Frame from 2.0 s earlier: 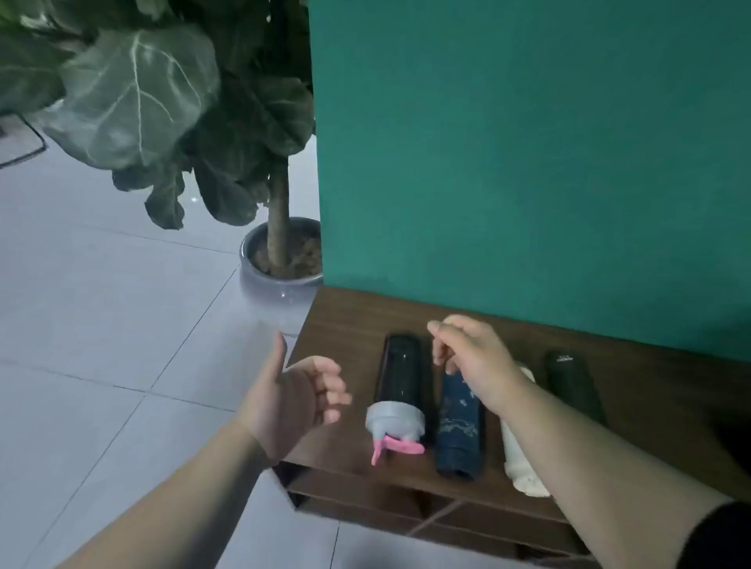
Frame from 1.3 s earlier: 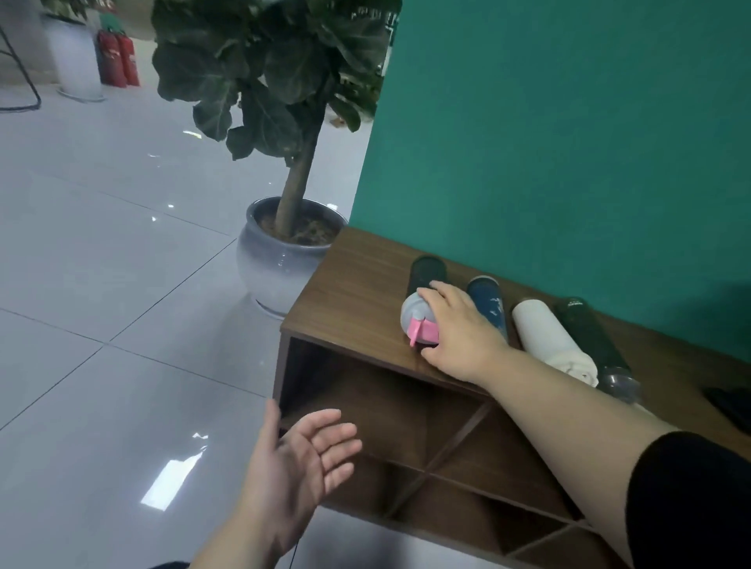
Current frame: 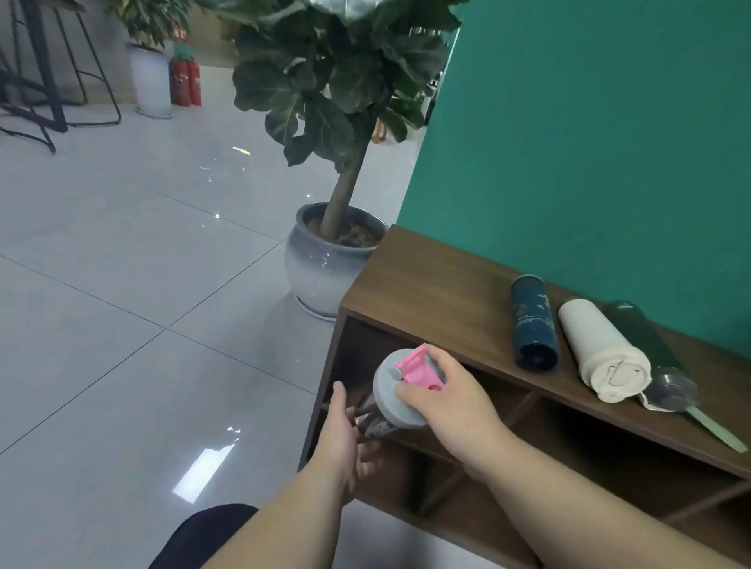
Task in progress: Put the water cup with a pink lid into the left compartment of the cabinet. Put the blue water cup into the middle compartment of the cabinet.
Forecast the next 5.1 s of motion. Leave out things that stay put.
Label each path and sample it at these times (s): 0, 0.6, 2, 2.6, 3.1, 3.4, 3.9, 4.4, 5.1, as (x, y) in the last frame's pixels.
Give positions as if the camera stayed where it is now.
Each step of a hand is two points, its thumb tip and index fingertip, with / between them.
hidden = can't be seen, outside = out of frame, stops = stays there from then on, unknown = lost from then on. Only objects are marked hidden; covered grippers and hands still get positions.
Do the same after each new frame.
shaker cup with grey and pink lid: (395, 394) (376, 382) (372, 376) stops
blue patterned thermos: (533, 323) (533, 323) (533, 323) (536, 312) (522, 323) (485, 397) (455, 424) (445, 409) (444, 407)
left hand: (345, 380)/(370, 409) (320, 381)/(344, 409) (338, 382)/(356, 402) (416, 404)/(438, 430) (408, 392)/(435, 418) (408, 394)/(439, 408) (415, 419)/(449, 442) (396, 399)/(425, 427) (403, 399)/(434, 422)
right hand: (395, 387)/(417, 343) (378, 357)/(397, 355) (403, 406)/(403, 405) (520, 338)/(556, 316) (528, 342)/(596, 287) (518, 387)/(564, 304) (431, 443)/(457, 413) (429, 409)/(450, 392) (428, 413)/(448, 397)

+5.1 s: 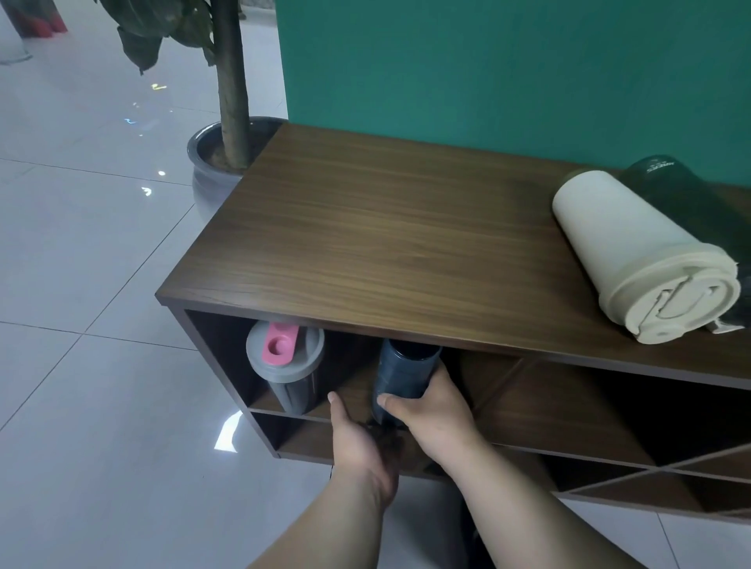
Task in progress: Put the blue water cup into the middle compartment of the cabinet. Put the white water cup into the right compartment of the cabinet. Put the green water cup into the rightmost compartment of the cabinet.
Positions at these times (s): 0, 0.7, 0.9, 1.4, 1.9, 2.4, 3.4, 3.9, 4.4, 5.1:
white lidded tumbler: (640, 253) (630, 247) (605, 235) (686, 337) (649, 494) (560, 429) (534, 401) (543, 399) stops
green bottle with strap: (702, 218) (702, 218) (702, 218) (702, 218) (702, 218) (702, 218) (702, 218) (702, 218) (728, 262) outside
left hand: (344, 384)/(396, 399) (418, 415)/(461, 448) (428, 442)/(468, 479) (454, 448)/(499, 470) (621, 496)/(620, 475) (512, 434)/(537, 437) (482, 413)/(490, 419) (531, 440)/(561, 472) (521, 438)/(550, 467) (668, 510)/(664, 512)
right hand: (377, 403)/(408, 364) (634, 315)/outside (591, 289)/(686, 219) outside outside (572, 460)/(620, 384) (530, 407)/(568, 375) (721, 429)/outside (711, 330)/outside outside

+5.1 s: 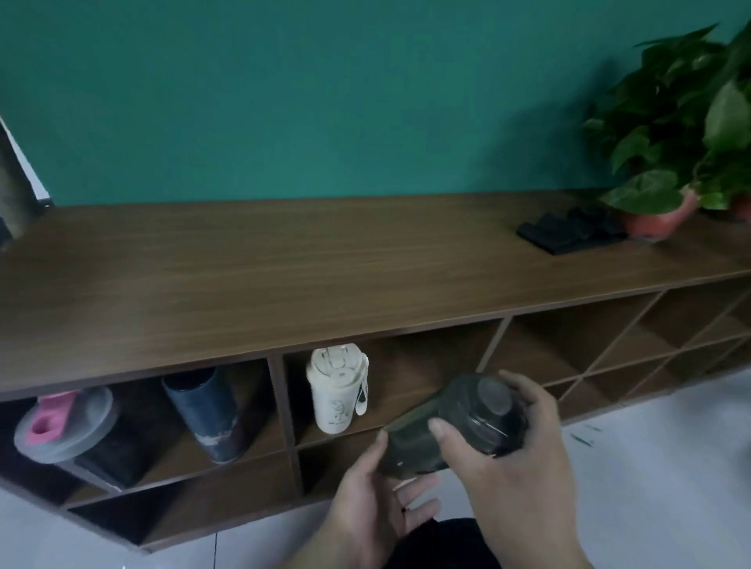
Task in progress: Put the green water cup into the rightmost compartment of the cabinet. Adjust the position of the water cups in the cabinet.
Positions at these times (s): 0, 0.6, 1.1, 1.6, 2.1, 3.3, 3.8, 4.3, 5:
blue patterned thermos: (207, 414) (207, 414) (207, 414) (207, 414) (207, 414) (207, 414) (207, 414) (202, 413) (189, 404)
green bottle with strap: (452, 427) (418, 386) (417, 374) (416, 377) (418, 375) stops
left hand: (398, 433)/(417, 437) (393, 405)/(417, 414) (384, 391)/(402, 402) (397, 395)/(411, 397) (407, 360)/(397, 355) (307, 391)/(319, 371) (273, 435)/(285, 439) (136, 407)/(182, 391) outside/(32, 439)
right hand: (420, 444)/(483, 388) (407, 366)/(444, 339) (403, 351)/(440, 332) (399, 355)/(441, 332) (434, 389)/(444, 350) (365, 418)/(351, 364) (292, 487)/(279, 479) (195, 437)/(217, 384) (79, 482)/(115, 407)

